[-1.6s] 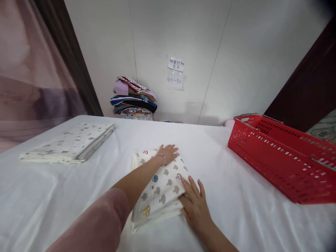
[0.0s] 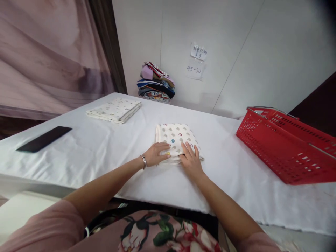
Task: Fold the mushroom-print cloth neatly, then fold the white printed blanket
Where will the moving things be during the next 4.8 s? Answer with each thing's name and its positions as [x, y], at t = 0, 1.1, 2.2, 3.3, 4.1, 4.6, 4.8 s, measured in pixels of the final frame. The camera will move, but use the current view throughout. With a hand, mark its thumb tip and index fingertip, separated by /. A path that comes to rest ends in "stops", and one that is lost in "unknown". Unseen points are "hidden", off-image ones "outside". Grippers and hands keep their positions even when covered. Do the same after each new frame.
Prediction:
left hand: [170, 156]/[171, 149] [186, 163]/[189, 160] [197, 158]/[198, 156] [196, 156]/[196, 157] [197, 155]/[196, 157] [193, 152]/[195, 153] [191, 152]/[192, 155]
right hand: [183, 157]/[181, 159] [201, 165]/[195, 158] [202, 160]/[196, 154] [201, 159]/[198, 159] [198, 159]/[196, 160] stops

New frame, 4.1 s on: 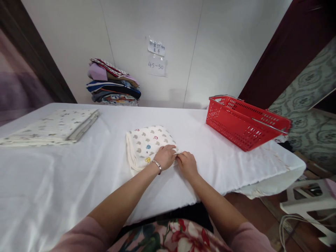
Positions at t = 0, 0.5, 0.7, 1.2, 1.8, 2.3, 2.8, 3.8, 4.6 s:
left hand: [176, 154]/[176, 156] [172, 152]/[173, 152] [169, 153]/[171, 155] [170, 156]/[171, 158] [170, 155]/[171, 148] [170, 160]/[170, 151] [169, 160]/[170, 151] [165, 159]/[168, 155] [156, 161]/[165, 156]

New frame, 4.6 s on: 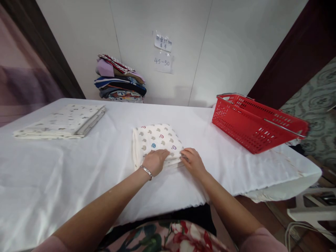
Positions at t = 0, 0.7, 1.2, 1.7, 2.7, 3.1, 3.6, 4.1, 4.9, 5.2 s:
left hand: [160, 159]/[169, 154] [155, 158]/[163, 152] [159, 165]/[166, 162] [162, 167]/[163, 164] [159, 163]/[162, 161] [159, 166]/[163, 164] [161, 169]/[164, 164] [160, 169]/[163, 166] [160, 167]/[162, 164] [162, 169]/[164, 163]
right hand: [182, 158]/[180, 153] [179, 164]/[172, 162] [179, 165]/[173, 162] [178, 164]/[174, 163] [174, 166]/[169, 160] [174, 164]/[170, 162] [174, 164]/[170, 162] [175, 165]/[170, 162] [190, 162]/[186, 160] [189, 162]/[185, 159]

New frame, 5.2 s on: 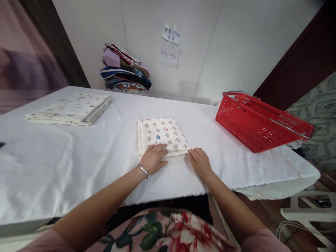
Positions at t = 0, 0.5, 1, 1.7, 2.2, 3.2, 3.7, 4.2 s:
left hand: [165, 160]/[167, 154] [166, 156]/[167, 154] [167, 157]/[167, 155] [161, 154]/[164, 154] [150, 159]/[160, 153] [165, 144]/[163, 140] unknown
right hand: [191, 155]/[188, 152] [180, 160]/[174, 154] [172, 155]/[171, 155] [174, 158]/[170, 157] stops

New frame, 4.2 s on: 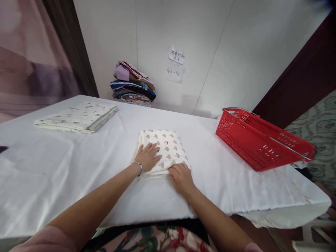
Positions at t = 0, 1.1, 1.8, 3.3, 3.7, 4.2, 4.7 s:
left hand: [160, 156]/[159, 149] [166, 158]/[164, 150] [165, 158]/[164, 150] [163, 162]/[165, 157] [163, 162]/[164, 156] [155, 159]/[156, 152] [155, 158]/[156, 152]
right hand: [172, 173]/[168, 170] [176, 174]/[170, 169] [175, 175]/[170, 171] [177, 176]/[171, 173] [174, 168]/[172, 159] [172, 167]/[170, 158] [161, 171]/[159, 160]

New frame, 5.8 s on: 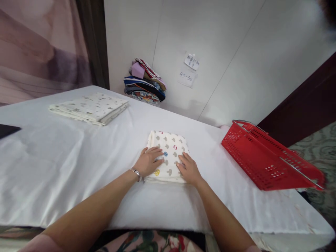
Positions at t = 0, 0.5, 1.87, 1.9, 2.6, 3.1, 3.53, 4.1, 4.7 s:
folded mushroom-print cloth: [169, 155] [168, 156] [168, 156] [168, 156] [172, 159] [176, 158] stops
left hand: [163, 160]/[164, 155] [163, 161]/[164, 155] [162, 161]/[164, 155] [162, 161]/[164, 155] [159, 143]/[155, 136] [164, 141]/[158, 140] [163, 140]/[158, 143] [160, 148]/[156, 152] [159, 151]/[154, 154]
right hand: [178, 164]/[178, 157] [178, 164]/[178, 156] [177, 160]/[178, 150] [177, 160]/[178, 151] [186, 145]/[190, 140] [191, 149]/[193, 147] [191, 151]/[192, 147] stops

